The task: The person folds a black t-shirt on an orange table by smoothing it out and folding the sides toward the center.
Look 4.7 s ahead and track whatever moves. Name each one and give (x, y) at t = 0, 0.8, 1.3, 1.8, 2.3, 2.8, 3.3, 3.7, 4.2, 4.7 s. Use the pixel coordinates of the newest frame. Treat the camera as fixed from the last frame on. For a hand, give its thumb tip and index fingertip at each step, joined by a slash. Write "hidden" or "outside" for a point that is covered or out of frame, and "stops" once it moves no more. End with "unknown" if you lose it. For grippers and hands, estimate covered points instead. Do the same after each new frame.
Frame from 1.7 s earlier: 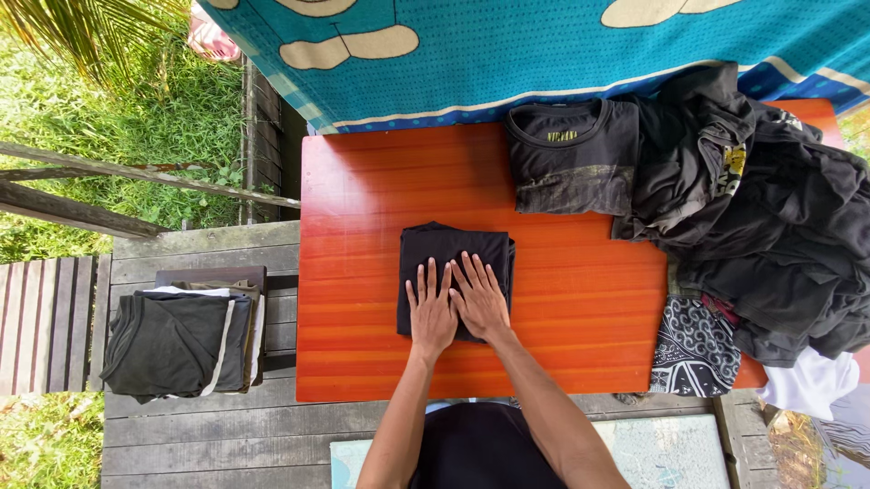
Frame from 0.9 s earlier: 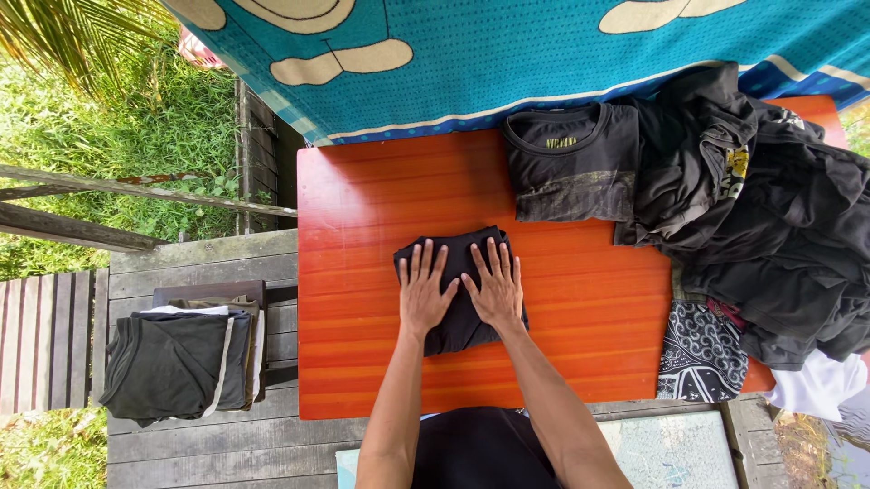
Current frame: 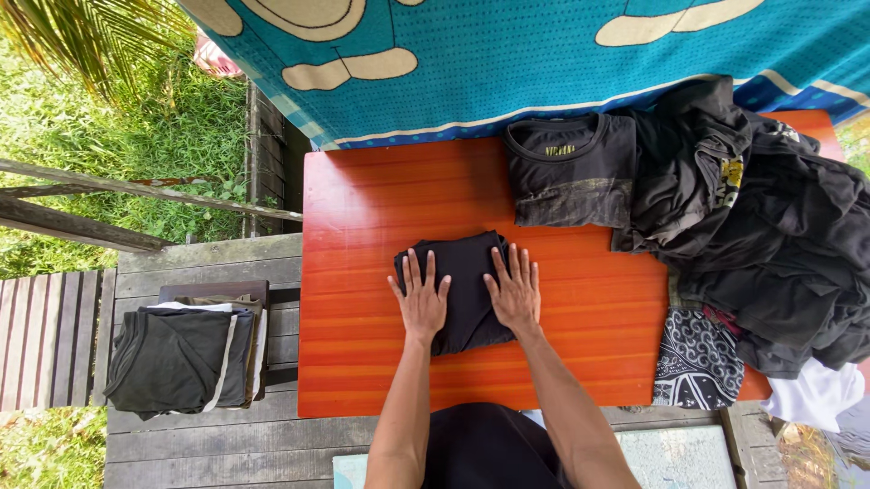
plain black folded t-shirt: (458, 292) (470, 296) (438, 279) (444, 299) (460, 282) stops
left hand: (449, 279)/(432, 253) (433, 296)/(408, 294) (486, 281)/(469, 244) (408, 301)/(390, 286) (416, 287)/(399, 272) (462, 301)/(455, 273) (407, 285)/(384, 264) (454, 294)/(444, 268) (401, 290)/(381, 269) (430, 290)/(414, 266)
right hand: (485, 277)/(495, 249) (456, 294)/(457, 278) (478, 255)/(467, 256) (485, 292)/(498, 269) (508, 277)/(513, 256) (460, 294)/(461, 269) (509, 275)/(525, 249) (459, 299)/(456, 273) (498, 275)/(513, 250) (473, 291)/(477, 264)

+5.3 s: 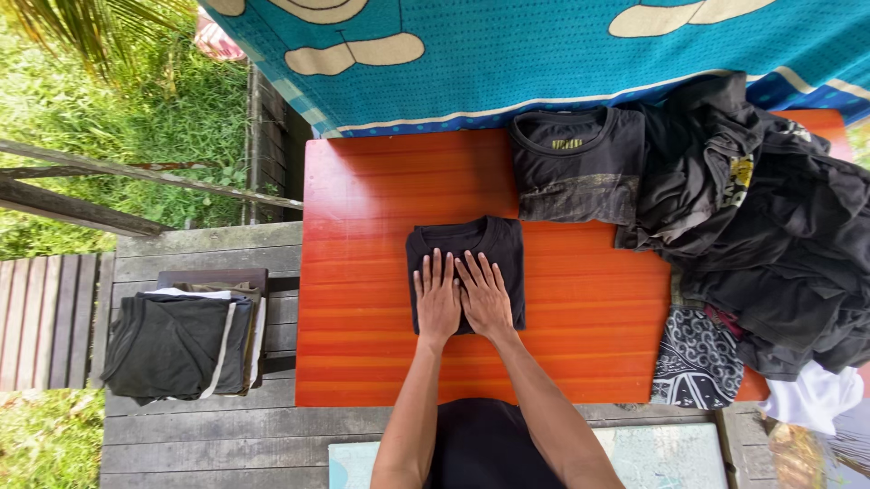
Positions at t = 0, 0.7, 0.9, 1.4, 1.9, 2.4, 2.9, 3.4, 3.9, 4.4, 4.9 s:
left hand: (457, 278)/(447, 252) (454, 288)/(440, 262) (452, 291)/(440, 264) (430, 279)/(408, 255) (437, 275)/(425, 250) (454, 287)/(448, 254) (445, 280)/(427, 253) (452, 286)/(438, 258) (428, 277)/(407, 253) (463, 279)/(453, 251) (432, 272)/(415, 248)
right hand: (460, 285)/(461, 258) (465, 297)/(469, 266) (466, 294)/(468, 266) (484, 284)/(493, 256) (475, 282)/(483, 253) (474, 290)/(474, 260) (483, 281)/(493, 251) (463, 287)/(463, 260) (500, 272)/(513, 245) (464, 281)/(469, 252) (517, 272)/(531, 243)

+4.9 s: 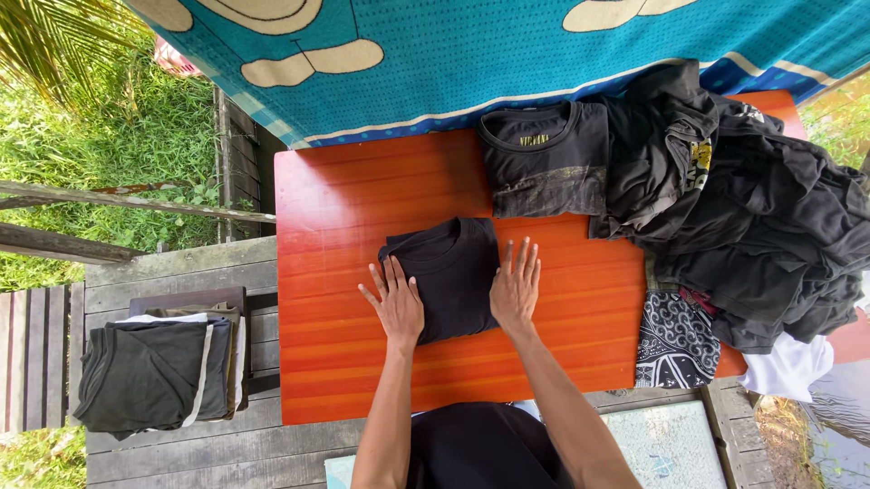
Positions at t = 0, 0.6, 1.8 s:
left hand: (414, 279)/(395, 257) (420, 293)/(402, 268) (414, 300)/(379, 286)
right hand: (498, 272)/(510, 242) (475, 278)/(484, 251) (494, 286)/(509, 261)

